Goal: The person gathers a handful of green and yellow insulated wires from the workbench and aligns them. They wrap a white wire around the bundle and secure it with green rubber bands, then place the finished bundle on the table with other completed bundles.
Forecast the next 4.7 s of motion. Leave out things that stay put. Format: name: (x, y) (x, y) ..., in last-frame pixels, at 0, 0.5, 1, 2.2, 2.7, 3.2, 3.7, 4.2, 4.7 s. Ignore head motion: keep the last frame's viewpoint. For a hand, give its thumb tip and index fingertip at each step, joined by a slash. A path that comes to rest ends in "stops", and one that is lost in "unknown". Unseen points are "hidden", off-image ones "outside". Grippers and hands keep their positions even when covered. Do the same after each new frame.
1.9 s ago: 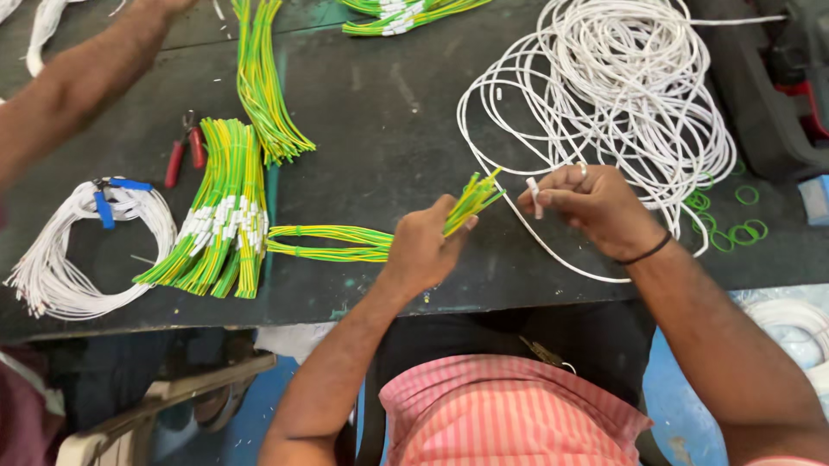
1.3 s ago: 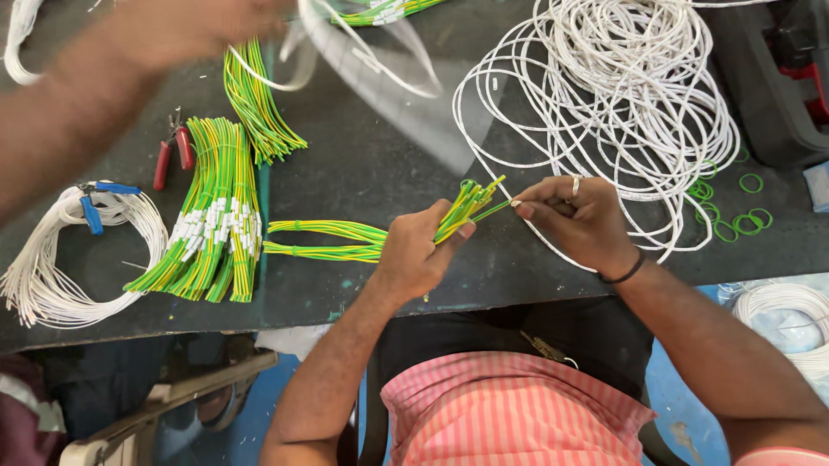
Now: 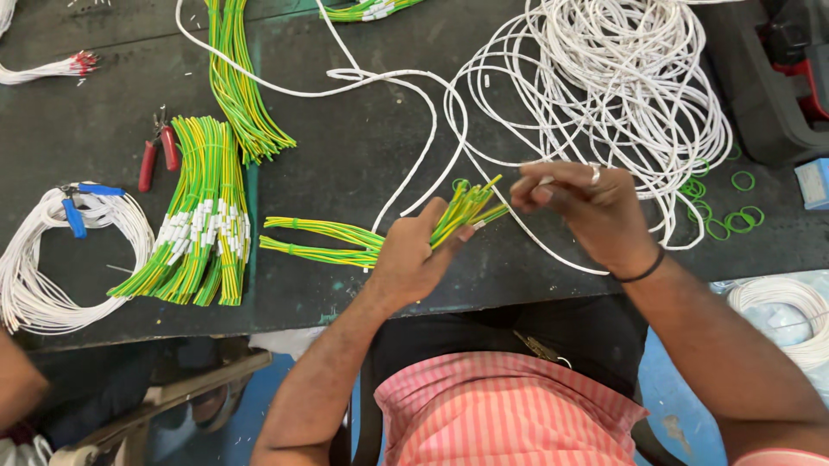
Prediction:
short white sleeve piece: (545, 181) (529, 191) (512, 206) (520, 177) (518, 192) (510, 200) hidden hidden hidden
left hand: (470, 229)/(449, 224) (477, 231)/(453, 228) (475, 234)/(452, 227) (471, 238)/(470, 229) (476, 236)/(456, 236) (480, 240)/(459, 239) (473, 241)/(465, 227) (471, 241)/(459, 227) (484, 266)/(486, 242)
right hand: (540, 194)/(525, 173) (533, 192)/(524, 192) (521, 210)/(510, 201) (544, 185)/(530, 169) (526, 202)/(520, 184) (526, 200)/(523, 192) (497, 224)/(494, 207) (501, 220)/(494, 217) (459, 205)/(456, 201)

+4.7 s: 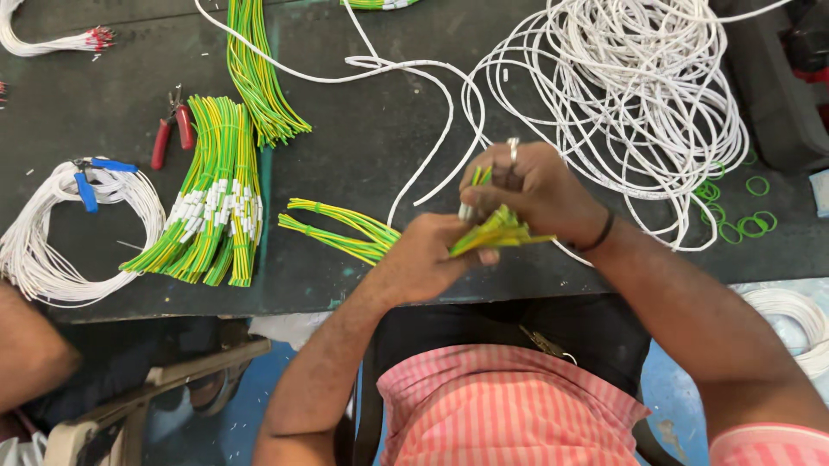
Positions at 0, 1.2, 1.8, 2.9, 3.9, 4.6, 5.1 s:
bundle of green and yellow wires: (408, 241) (378, 225) (391, 222) (400, 231) (405, 237) stops
long white sleeve tubing: (370, 74) (370, 74) (359, 105) (370, 117) (365, 140) (371, 130) (373, 129)
left hand: (494, 259)/(497, 235) (439, 199)/(437, 185) (455, 199)/(463, 187) (467, 216)/(473, 211) (484, 232)/(480, 220) (486, 235)/(488, 219) (483, 237)/(479, 224)
right hand: (473, 197)/(470, 193) (462, 188)/(458, 183) (513, 250)/(508, 241) (552, 192)/(544, 180) (522, 211)/(520, 202) (565, 186)/(560, 166) (536, 202)/(539, 190)

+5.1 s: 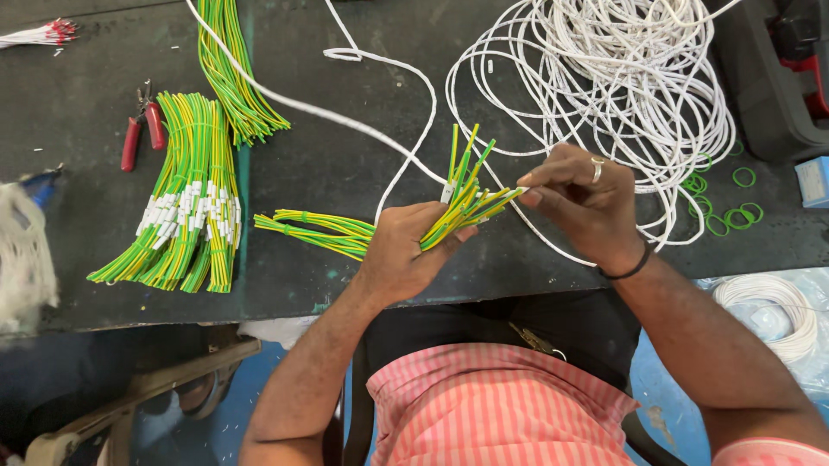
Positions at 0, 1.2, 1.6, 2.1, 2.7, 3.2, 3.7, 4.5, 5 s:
long white sleeve tubing: (355, 126) (351, 132) (359, 126) (356, 128) (369, 115) (364, 128) (361, 134) (367, 120) (368, 118)
left hand: (471, 235)/(466, 222) (479, 245)/(481, 235) (484, 246)/(485, 231) (483, 245)/(481, 227) (476, 239)/(478, 241) (488, 244)/(487, 240) (486, 247)/(485, 240) (475, 239)/(475, 242) (476, 245)/(474, 256)
right hand: (524, 198)/(527, 186) (520, 207)/(511, 202) (526, 203)/(527, 193) (509, 234)/(508, 221) (539, 206)/(526, 195) (532, 203)/(519, 192) (515, 224)/(515, 210) (533, 207)/(526, 196) (517, 213)/(516, 206)

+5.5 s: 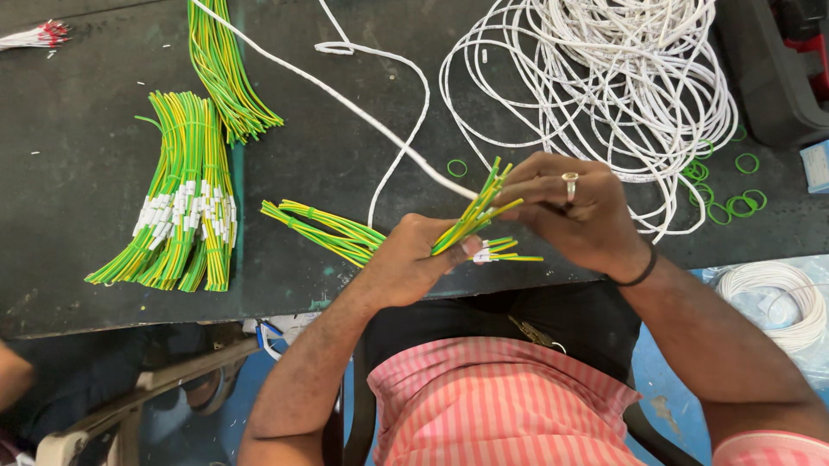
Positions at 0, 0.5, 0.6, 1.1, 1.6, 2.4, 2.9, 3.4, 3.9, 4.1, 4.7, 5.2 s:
bundle of green and yellow wires: (402, 241) (400, 235) (397, 233) (406, 238) (408, 237) (411, 236) (417, 236) (361, 221) (373, 225) (373, 225) (405, 235) (404, 238)
long white sleeve tubing: (363, 114) (360, 97) (365, 87) (355, 118) (355, 115) (351, 103) (330, 108) (376, 88) (374, 46) (374, 43) (360, 100) (355, 95)
left hand: (480, 243)/(477, 247) (471, 235)/(476, 215) (464, 224)/(466, 224) (479, 239)/(492, 220) (469, 253)/(473, 254) (468, 250)/(481, 229) (482, 273)/(492, 246) (395, 230)/(407, 230) (413, 221)/(431, 204) (422, 223)/(442, 191) (468, 233)/(479, 225) (467, 241)/(477, 239)
right hand: (508, 215)/(498, 202) (531, 198)/(518, 183) (542, 211)/(515, 175) (492, 208)/(482, 209) (488, 191)/(484, 193) (473, 207)/(459, 190) (482, 194)/(472, 212) (562, 90)/(541, 93) (474, 52)/(486, 45) (472, 31)/(480, 28) (531, 203)/(537, 182) (543, 171)/(545, 156)

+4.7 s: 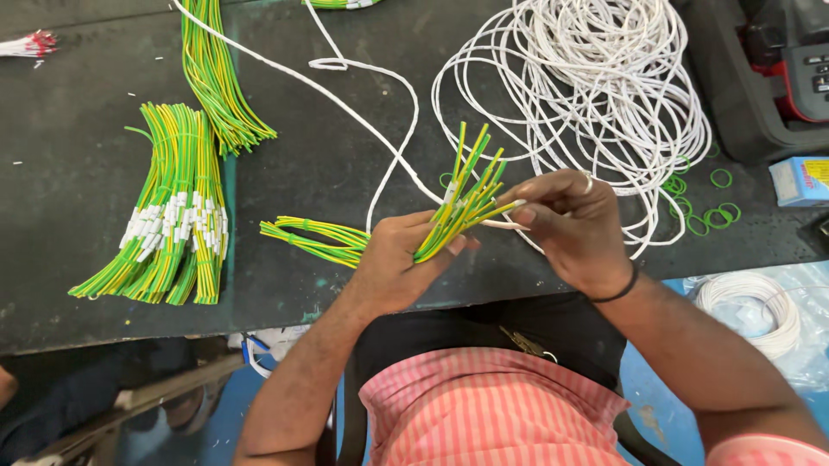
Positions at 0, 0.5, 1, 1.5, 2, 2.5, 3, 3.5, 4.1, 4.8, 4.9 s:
long white sleeve tubing: (355, 114) (351, 109) (342, 126) (335, 132) (373, 96) (351, 122) (359, 117) (347, 131) (347, 129) stops
left hand: (460, 244)/(471, 236) (460, 252)/(470, 250) (460, 253)/(471, 250) (469, 248)/(474, 222) (448, 231)/(466, 206) (455, 228)/(465, 227) (464, 233)/(469, 235) (471, 239)/(477, 226) (467, 242)/(472, 216) (437, 227)/(460, 220) (430, 221)/(447, 232)
right hand: (522, 214)/(527, 194) (533, 183)/(534, 169) (522, 207)/(526, 186) (491, 228)/(496, 197) (576, 203)/(579, 179) (527, 206)/(526, 194) (520, 190)/(507, 184) (490, 229)/(494, 200) (491, 230)/(491, 205) (496, 199)/(496, 197) (494, 197)/(497, 196)

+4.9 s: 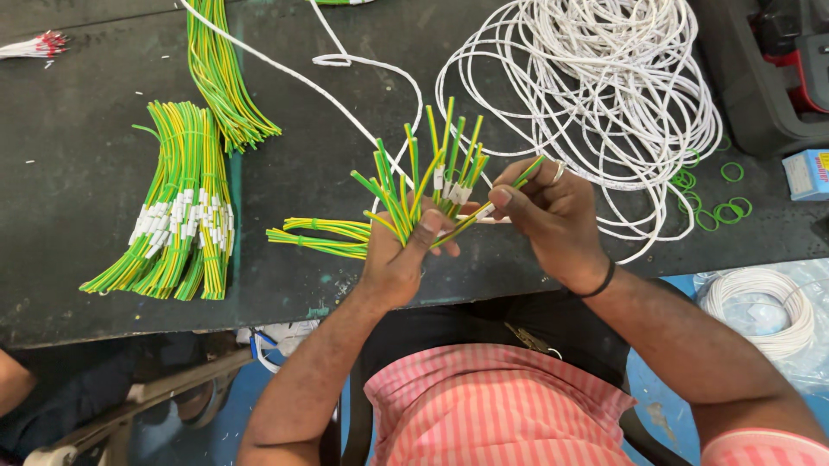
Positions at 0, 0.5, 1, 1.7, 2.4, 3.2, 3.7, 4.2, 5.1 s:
bundle of green and yellow wires: (395, 237) (401, 237) (408, 236) (377, 220) (387, 226) stops
long white sleeve tubing: (350, 119) (356, 131) (360, 129) (382, 85) (353, 118) (369, 101) (371, 101) (362, 116) (362, 107)
left hand: (433, 217)/(451, 228) (461, 237)/(482, 209) (474, 240)/(477, 208) (418, 204)/(423, 194) (437, 216)/(441, 199) (447, 223)/(447, 202) (448, 224)/(449, 204) (450, 226)/(450, 204) (442, 216)/(438, 199)
right hand: (498, 193)/(501, 192) (515, 204)/(515, 177) (474, 224)/(474, 217) (606, 168)/(574, 144) (533, 177)/(535, 172) (543, 167)/(546, 160) (548, 176)/(556, 157) (533, 192)/(531, 193) (552, 187)/(557, 182)

